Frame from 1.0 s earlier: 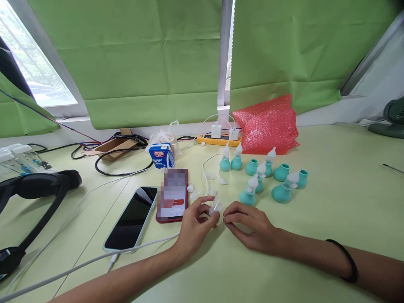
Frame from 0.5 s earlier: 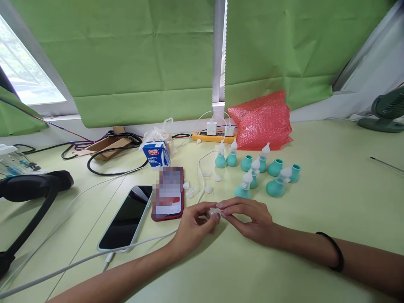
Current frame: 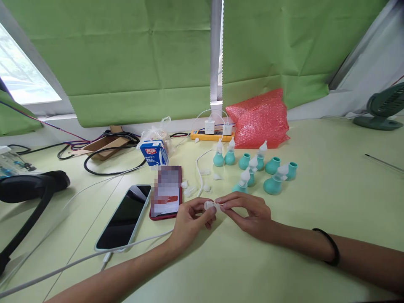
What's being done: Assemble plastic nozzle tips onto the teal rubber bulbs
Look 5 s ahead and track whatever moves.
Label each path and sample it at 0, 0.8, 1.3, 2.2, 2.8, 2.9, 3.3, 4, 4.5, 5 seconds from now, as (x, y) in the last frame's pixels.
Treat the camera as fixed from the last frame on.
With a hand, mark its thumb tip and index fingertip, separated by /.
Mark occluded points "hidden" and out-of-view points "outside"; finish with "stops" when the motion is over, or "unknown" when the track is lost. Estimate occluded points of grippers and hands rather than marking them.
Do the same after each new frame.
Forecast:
clear plastic connector tube: (211, 206) (212, 208) (214, 209) (214, 209) (215, 210) (215, 210) (213, 205) (210, 216) (213, 223) (214, 217)
left hand: (217, 208)/(218, 206) (215, 206)/(214, 215) (213, 203)/(214, 214) (211, 201)/(215, 216) (212, 203)/(217, 219) (212, 203)/(217, 218) (214, 206)/(217, 203) (220, 220)/(215, 214) (221, 229)/(211, 221) (222, 222)/(225, 210)
right hand: (226, 209)/(223, 210) (224, 209)/(220, 202) (224, 212)/(217, 204) (221, 220)/(217, 201) (218, 219)/(213, 204) (218, 219)/(213, 204) (220, 214)/(216, 206) (237, 187)/(234, 171) (246, 150)/(250, 145) (246, 162)/(241, 157)

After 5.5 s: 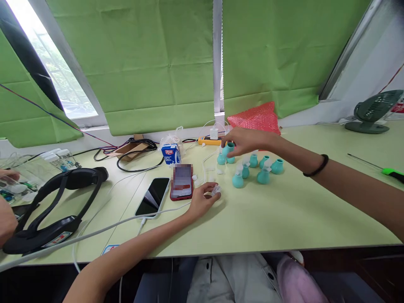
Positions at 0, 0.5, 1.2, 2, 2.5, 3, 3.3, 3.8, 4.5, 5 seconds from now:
clear plastic connector tube: (216, 190) (215, 183) (221, 188) (230, 190) (228, 189) (229, 193) (228, 199) (226, 207) (222, 200) (215, 190)
teal rubber bulb: (228, 151) (222, 198) (228, 204) (222, 201) (223, 203) (221, 202) (220, 205) (220, 210) (215, 201) (205, 193)
left hand: (220, 193)/(218, 185) (217, 184)/(217, 179) (227, 190)/(225, 182) (223, 203)/(224, 187) (232, 207)/(226, 192) (230, 202)/(231, 197) (231, 207)/(227, 203) (231, 214)/(226, 212) (221, 202)/(222, 199) (214, 195)/(215, 199)
right hand: (231, 156)/(224, 151) (218, 203)/(217, 199) (221, 208)/(222, 191) (232, 182)/(235, 196) (226, 185)/(224, 180) (226, 187)/(223, 181) (224, 193)/(221, 186) (227, 203)/(236, 211) (221, 189)/(230, 199) (207, 173)/(205, 170)

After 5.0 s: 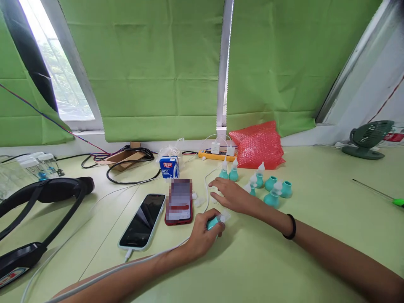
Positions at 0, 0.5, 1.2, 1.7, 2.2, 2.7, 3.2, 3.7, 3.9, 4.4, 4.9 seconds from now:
clear plastic connector tube: (223, 217) (219, 211) (223, 214) (216, 205) (221, 218) (221, 212) (231, 226) (227, 220) (229, 222) (232, 229) (232, 230)
teal rubber bulb: (213, 223) (210, 219) (212, 222) (208, 214) (212, 227) (211, 221) (219, 234) (216, 228) (217, 229) (220, 235) (220, 236)
translucent nozzle tip: hidden (224, 197) (230, 207) (221, 198) (228, 212) (227, 205) (239, 220) (235, 216) (237, 218) (240, 225) (240, 227)
teal bulb with nozzle: (249, 189) (243, 200) (274, 235) (295, 257) (255, 214) stops
left hand: (222, 225)/(222, 230) (223, 217)/(221, 213) (226, 219)/(227, 224) (220, 209)/(221, 214) (224, 224)/(224, 217) (225, 216)/(224, 217) (232, 230)/(236, 225) (229, 224)/(233, 225) (231, 225)/(233, 229) (230, 233)/(235, 234) (231, 234)/(233, 233)
right hand: (213, 194)/(210, 191) (226, 199)/(222, 195) (235, 213)/(227, 207) (227, 190)/(222, 185) (212, 144)/(208, 150) (244, 213)/(247, 218) (241, 211)/(249, 228) (239, 214)/(238, 223) (242, 218)/(236, 222) (246, 227)/(244, 233) (246, 227)/(240, 232)

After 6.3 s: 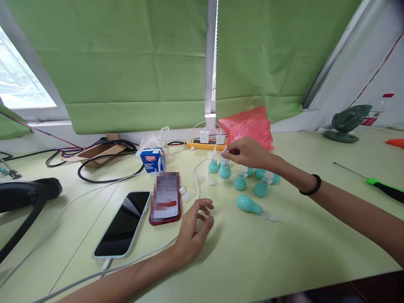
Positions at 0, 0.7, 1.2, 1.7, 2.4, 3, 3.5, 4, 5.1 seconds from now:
teal bulb with nozzle: (249, 205) (249, 205) (249, 205) (249, 205) (249, 205) (249, 205) (246, 205) (243, 204) (213, 180)
left hand: (212, 217)/(214, 206) (219, 240)/(226, 238) (222, 246)/(226, 244) (221, 249)/(224, 246) (222, 251)/(223, 248) (211, 221)/(213, 218) (207, 205)/(210, 214) (214, 221)/(215, 221) (220, 237)/(223, 235)
right hand: (224, 154)/(236, 163) (203, 198)/(198, 179) (204, 196)/(195, 186) (190, 195)/(185, 187) (184, 191)/(180, 183) (204, 194)/(205, 196) (212, 212)/(210, 211) (252, 209)/(240, 203) (220, 172)/(216, 178)

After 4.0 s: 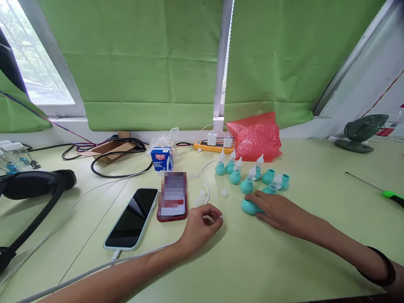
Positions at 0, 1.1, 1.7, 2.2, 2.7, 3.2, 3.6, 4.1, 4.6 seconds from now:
teal bulb with nozzle: (251, 206) (223, 180) (229, 177) stops
clear plastic connector tube: (194, 175) (194, 175) (191, 175) (209, 192) (228, 208) (229, 210) stops
left hand: (222, 220)/(222, 221) (228, 236)/(231, 235) (227, 232)/(232, 229) (222, 221)/(224, 220) (221, 212)/(222, 210) (225, 216)/(226, 213) (224, 214)/(226, 208) (220, 217)/(229, 204) (216, 218)/(228, 203)
right hand: (259, 212)/(247, 205) (228, 174)/(224, 179) (196, 180)/(193, 176) (213, 197)/(204, 191) (230, 214)/(228, 204) (230, 219)/(220, 210) (229, 219)/(219, 213) (230, 213)/(222, 214) (233, 210)/(226, 216)

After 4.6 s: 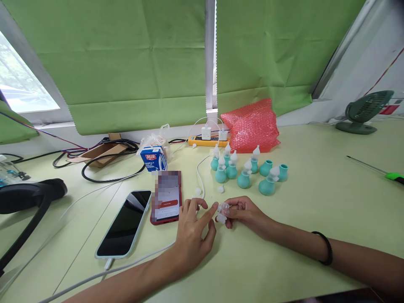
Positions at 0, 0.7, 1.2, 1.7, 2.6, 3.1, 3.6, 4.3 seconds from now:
clear plastic connector tube: (222, 213) (222, 212) (219, 213) (217, 221) (217, 223) (214, 211) (207, 211) (204, 204)
teal rubber bulb: (283, 173) (283, 173) (283, 173) (283, 173) (283, 172) (283, 172) (323, 146) (229, 210)
left hand: (209, 220)/(221, 203) (212, 232)/(226, 217) (218, 220)/(218, 200) (224, 228)/(226, 222) (225, 230)/(225, 223) (216, 211)/(220, 202) (210, 208)/(206, 208) (209, 207)/(208, 201)
right hand: (225, 211)/(219, 216) (223, 214)/(216, 213) (223, 222)/(216, 209) (221, 228)/(213, 219) (257, 192)/(252, 187) (284, 179)/(281, 168) (302, 152)/(316, 147) (230, 219)/(224, 212)

